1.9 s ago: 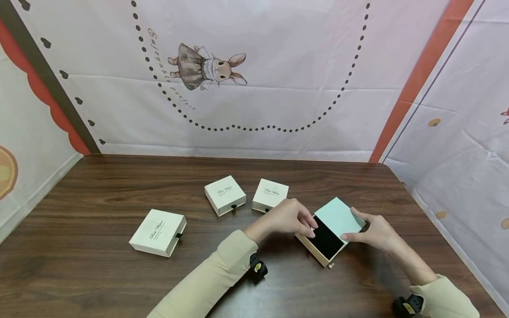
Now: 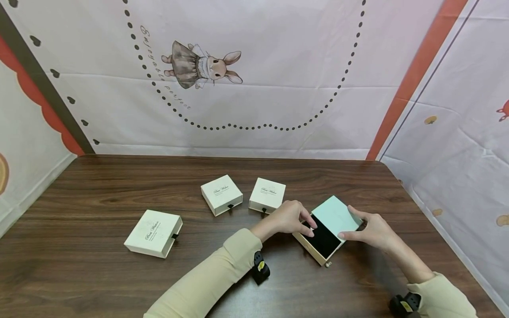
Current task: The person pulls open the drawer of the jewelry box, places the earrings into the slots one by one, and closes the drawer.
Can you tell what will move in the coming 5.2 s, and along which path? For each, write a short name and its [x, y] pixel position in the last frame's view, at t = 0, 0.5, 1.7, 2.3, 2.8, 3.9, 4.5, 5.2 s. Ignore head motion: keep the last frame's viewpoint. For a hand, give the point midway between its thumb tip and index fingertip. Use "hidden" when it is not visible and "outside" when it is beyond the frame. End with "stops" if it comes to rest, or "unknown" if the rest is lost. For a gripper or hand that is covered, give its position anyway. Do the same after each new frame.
left hand: [313, 233] [312, 235] [310, 234] [322, 236] [330, 263] [326, 265] [322, 269] [322, 270]

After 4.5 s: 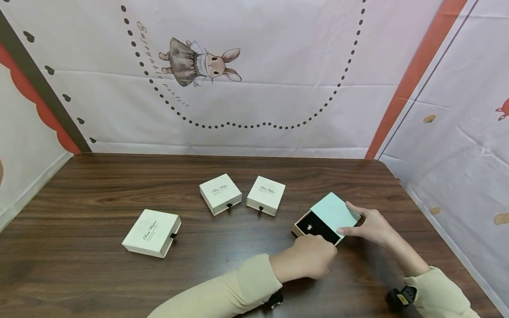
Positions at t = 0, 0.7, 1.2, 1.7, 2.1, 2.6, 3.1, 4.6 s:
small silver stud earring: hidden [322, 264] [317, 254] [319, 246] [318, 240] [321, 237] stops
left hand: [322, 269] [321, 270] [317, 257] [319, 248] [320, 246] stops

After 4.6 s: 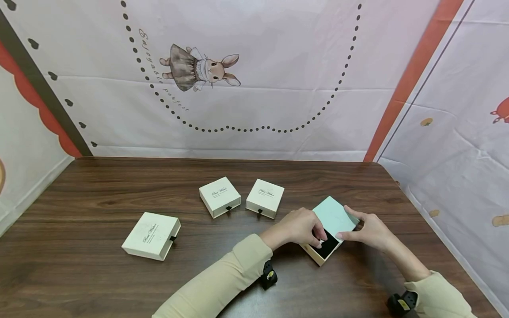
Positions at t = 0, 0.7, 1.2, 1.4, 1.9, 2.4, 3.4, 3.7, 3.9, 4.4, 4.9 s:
mint green jewelry box with drawer: [326, 230] [326, 230] [326, 230] [326, 229] [326, 229] [327, 226] [330, 225] [330, 224] stops
left hand: [321, 246] [320, 244] [309, 238] [303, 238] [293, 233] [295, 230] [302, 224] [304, 223] [305, 221] [308, 219] [310, 217]

